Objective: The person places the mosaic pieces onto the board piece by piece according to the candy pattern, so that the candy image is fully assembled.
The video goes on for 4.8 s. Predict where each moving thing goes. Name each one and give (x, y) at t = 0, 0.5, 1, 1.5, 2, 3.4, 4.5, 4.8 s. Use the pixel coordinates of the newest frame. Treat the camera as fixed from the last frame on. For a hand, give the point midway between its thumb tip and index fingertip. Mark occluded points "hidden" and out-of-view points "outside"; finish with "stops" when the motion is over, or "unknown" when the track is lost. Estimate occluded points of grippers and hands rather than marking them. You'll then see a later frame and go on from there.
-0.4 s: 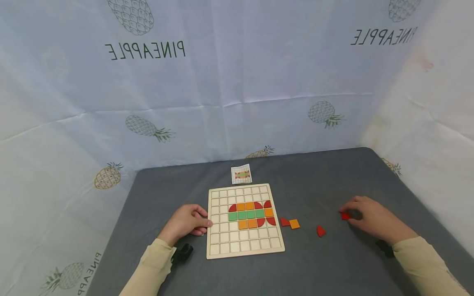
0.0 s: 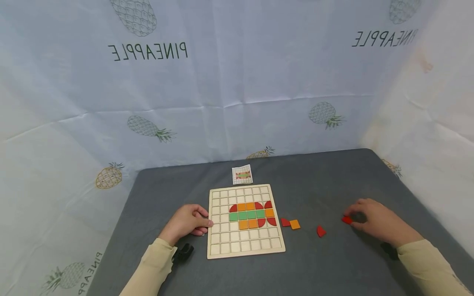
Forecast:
red quarter-circle mosaic piece: (347, 220) (288, 206) (240, 218) (234, 223) stops
red quarter-circle mosaic piece: (286, 223) (286, 223) (286, 223) (286, 223) (286, 223) (286, 223) (284, 214) (266, 204)
right hand: (350, 226) (293, 213) (244, 223) (237, 229) (236, 229) (286, 208) (284, 220) (266, 210)

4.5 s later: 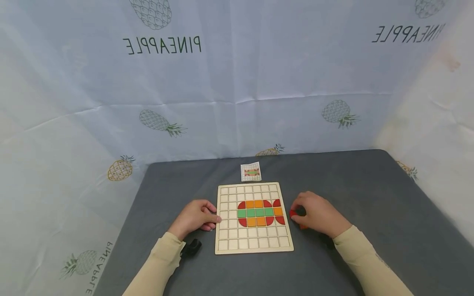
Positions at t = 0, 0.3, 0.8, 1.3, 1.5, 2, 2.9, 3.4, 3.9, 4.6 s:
red quarter-circle mosaic piece: (293, 213) (275, 202) (237, 203) (231, 204) stops
orange square mosaic piece: (303, 227) (303, 227) (303, 227) (303, 227) (303, 227) (303, 227) (303, 223) (303, 224) (289, 215) (239, 209)
right hand: (293, 219) (275, 209) (236, 208) (232, 207) (233, 208) (233, 210) (303, 223) (308, 229) (293, 221) (242, 214)

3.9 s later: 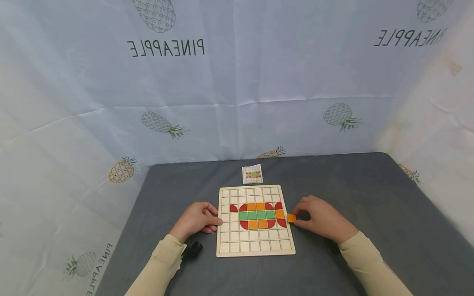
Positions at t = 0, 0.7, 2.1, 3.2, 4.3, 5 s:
orange square mosaic piece: (291, 218) (241, 211) (234, 217) stops
red quarter-circle mosaic piece: (332, 236) (332, 236) (332, 236) (334, 236) (325, 237) (302, 226)
right hand: (295, 224) (243, 217) (240, 218) (340, 244) (331, 245) (301, 232)

